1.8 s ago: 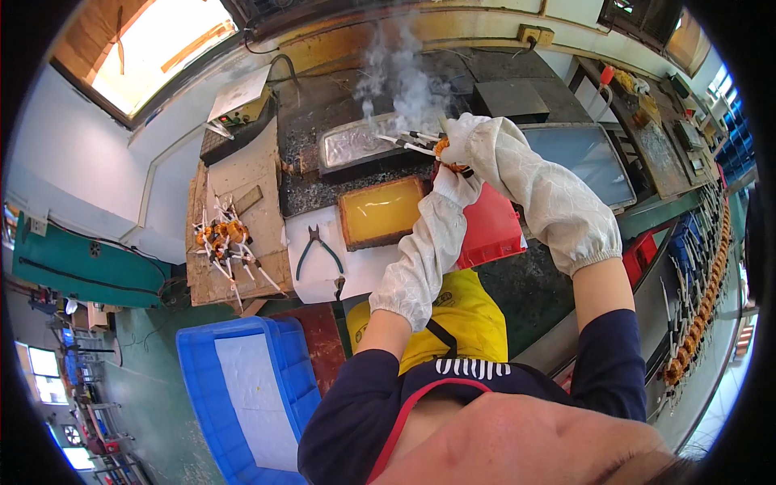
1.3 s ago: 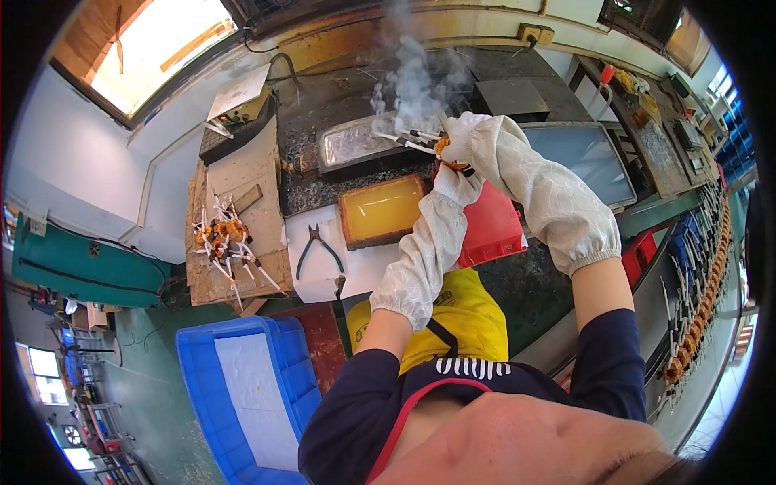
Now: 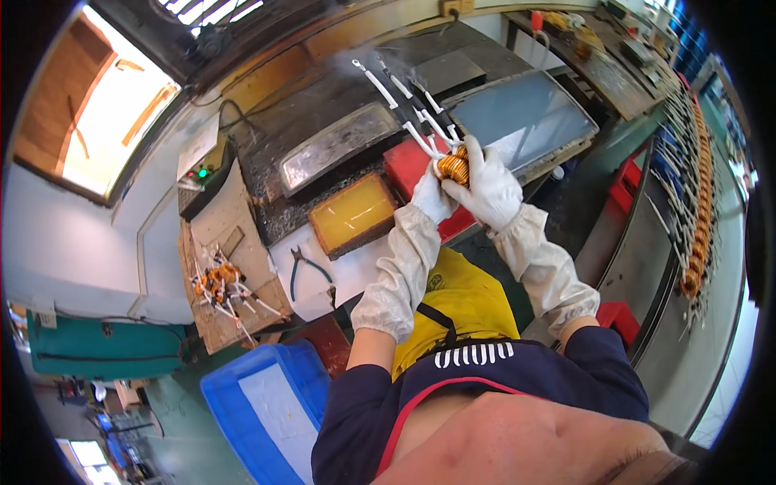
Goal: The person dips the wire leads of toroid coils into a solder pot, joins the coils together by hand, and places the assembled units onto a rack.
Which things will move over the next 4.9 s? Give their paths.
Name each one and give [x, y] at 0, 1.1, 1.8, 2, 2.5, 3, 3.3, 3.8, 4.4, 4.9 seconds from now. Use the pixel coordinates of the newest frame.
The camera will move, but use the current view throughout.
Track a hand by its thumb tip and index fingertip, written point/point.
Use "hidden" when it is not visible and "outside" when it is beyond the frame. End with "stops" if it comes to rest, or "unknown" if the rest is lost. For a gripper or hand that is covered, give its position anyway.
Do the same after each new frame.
copper toroid coil with white leads: [462, 155] [496, 171] [568, 205] [574, 199] [578, 190] [681, 278] [684, 295] stops
copper toroid coil with white leads: [452, 170] [459, 182] [456, 181] [459, 182] [458, 181] [455, 181] [455, 182] [454, 184] [465, 184] [535, 195]
left hand: [435, 156]/[458, 154] [443, 162]/[465, 160] [438, 160]/[466, 163] [440, 159]/[468, 163] [439, 158]/[467, 160] [439, 158]/[468, 163] stops
right hand: [453, 186]/[471, 139] [498, 175]/[501, 150] [569, 207]/[568, 192] [577, 201]/[579, 181] [573, 196]/[576, 178] [677, 280]/[688, 271] [682, 298]/[691, 288] [685, 300]/[699, 294] [470, 203]/[474, 166] [544, 201]/[538, 176]

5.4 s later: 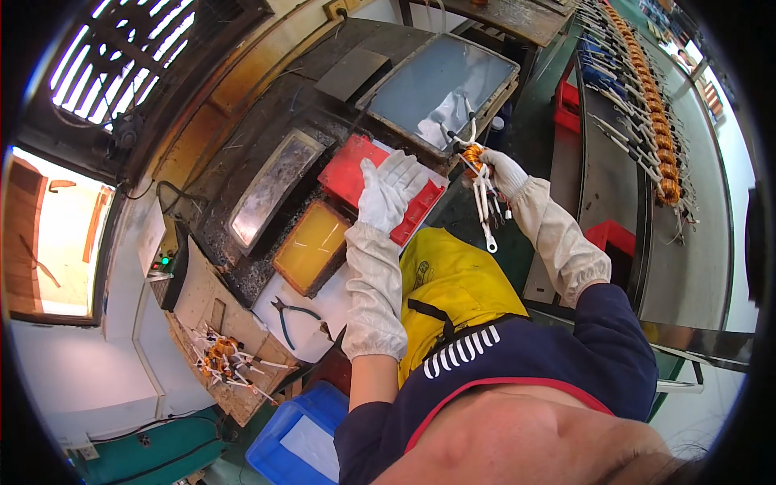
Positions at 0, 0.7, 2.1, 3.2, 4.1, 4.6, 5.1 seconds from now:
copper toroid coil with white leads: [474, 159] [584, 174] [670, 202] hidden hidden hidden hidden
copper toroid coil with white leads: hidden hidden hidden [222, 352] [222, 352] [223, 345] [220, 331]
left hand: [362, 162]/[402, 156] [362, 159]/[402, 154] [356, 161]/[396, 153] [371, 181]/[387, 173] [237, 342]/[237, 338] [235, 334]/[232, 351] [224, 325]/[223, 329]
right hand: [482, 155]/[469, 153] [589, 177]/[584, 153] [661, 200]/[683, 206] [534, 159]/[533, 146] [455, 186]/[446, 178] [438, 194]/[427, 188] [438, 203]/[427, 197]

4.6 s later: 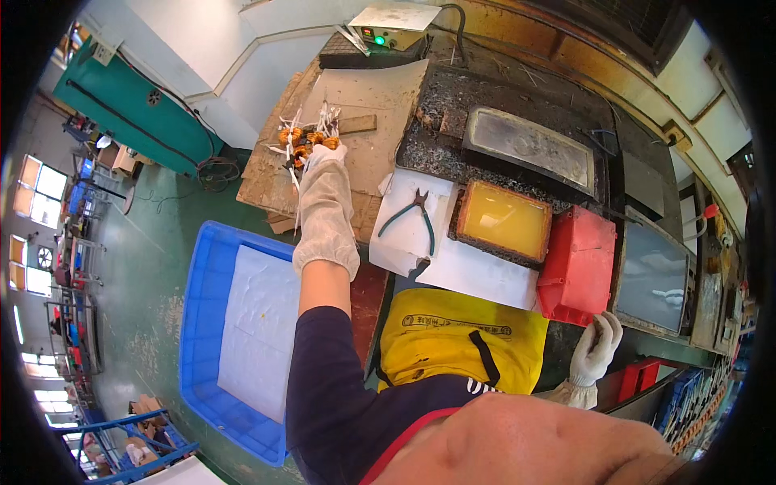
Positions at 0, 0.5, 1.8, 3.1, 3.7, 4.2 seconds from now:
copper toroid coil with white leads: [327, 143] [360, 141] [611, 283] [595, 270] stops
left hand: [344, 150]/[320, 152] [365, 142]/[353, 139] [555, 334]/[560, 307] [393, 202]/[387, 188] [322, 178]/[315, 176] [329, 166]/[322, 163]
right hand: [594, 328]/[599, 318] [588, 333]/[594, 323] [603, 265]/[610, 252] [593, 256]/[595, 255] stops

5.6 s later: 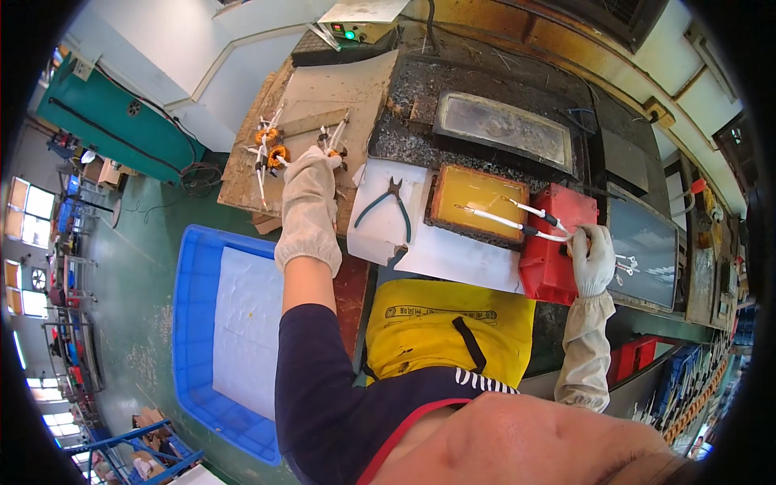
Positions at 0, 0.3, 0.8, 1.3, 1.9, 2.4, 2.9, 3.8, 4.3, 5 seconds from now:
copper toroid coil with white leads: [332, 155] [339, 157] [339, 157] [428, 131] [589, 223] [596, 229] [588, 225] stops
left hand: [340, 159]/[322, 159] [348, 166]/[326, 161] [347, 158]/[329, 153] [417, 132]/[402, 101] [574, 227]/[586, 207] [566, 219]/[595, 212] [559, 286]/[573, 259] [503, 178]/[521, 157] [514, 210]/[526, 180] [504, 254]/[496, 196]
right hand: [581, 232]/[583, 232] [579, 233]/[582, 232] [577, 236]/[585, 225] [584, 257]/[597, 232] [578, 261]/[597, 239] [574, 262]/[593, 239] [574, 247]/[591, 208] stops

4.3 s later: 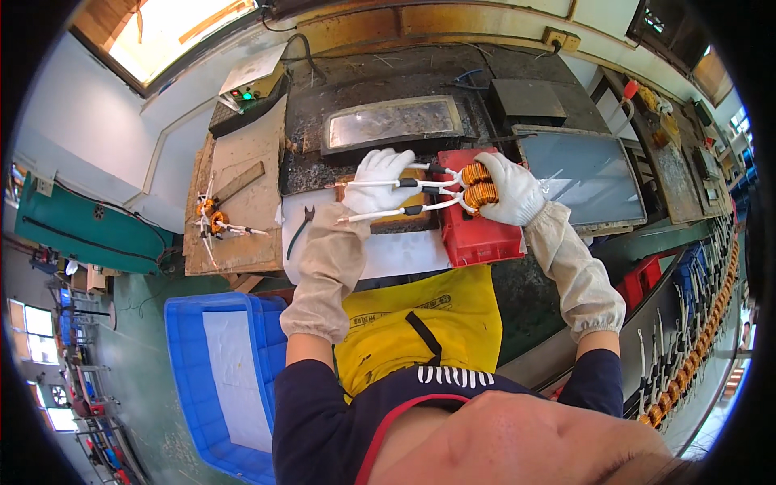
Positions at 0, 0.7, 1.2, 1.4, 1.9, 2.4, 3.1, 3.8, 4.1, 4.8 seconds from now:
copper toroid coil with white leads: [480, 194] [479, 193] [480, 192] [481, 190] [489, 191] [476, 199] [458, 206] [462, 207] [470, 175] [463, 142]
copper toroid coil with white leads: [475, 175] [474, 172] [476, 172] [476, 170] [485, 173] [476, 178] [461, 189] [466, 191] [473, 161] [469, 132]
left hand: [414, 191]/[412, 159] [413, 235]/[382, 186] [381, 176]/[409, 177] [381, 176]/[401, 176] [400, 199]/[420, 195] [456, 195]/[479, 177] [460, 201]/[480, 191] [465, 204]/[484, 192] [464, 176]/[485, 165] [463, 145]/[483, 140]
right hand: [484, 204]/[482, 160] [483, 201]/[482, 158] [485, 200]/[480, 153] [487, 200]/[480, 154] [494, 203]/[485, 157] [479, 210]/[472, 159] [459, 211]/[469, 178] [462, 214]/[473, 177] [469, 186]/[477, 146] [460, 144]/[481, 122]

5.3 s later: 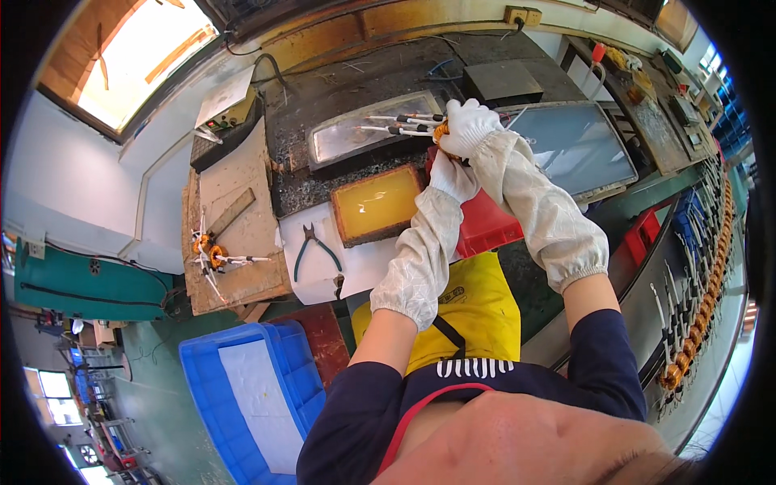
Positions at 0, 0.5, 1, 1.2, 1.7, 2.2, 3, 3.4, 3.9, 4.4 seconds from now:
copper toroid coil with white leads: [443, 136] [439, 135] [437, 135] [439, 137] [438, 136] [437, 135] [437, 135] [437, 135] [449, 135] [491, 162]
copper toroid coil with white leads: [445, 126] [442, 126] [440, 126] [442, 127] [441, 127] [440, 126] [440, 125] [440, 125] [453, 126] [503, 149]
left hand: [442, 137]/[467, 126] [442, 137]/[470, 128] [436, 138]/[466, 128] [442, 139]/[469, 129] [443, 137]/[469, 128] [442, 136]/[467, 126] [441, 139]/[465, 127] [444, 138]/[467, 128] [453, 139]/[479, 134] [475, 150]/[493, 146]
right hand: [444, 138]/[459, 115] [441, 137]/[457, 112] [441, 137]/[455, 113] [443, 135]/[457, 114] [442, 136]/[456, 113] [441, 135]/[455, 113] [442, 137]/[456, 113] [443, 136]/[456, 113] [455, 139]/[474, 118] [491, 174]/[517, 140]

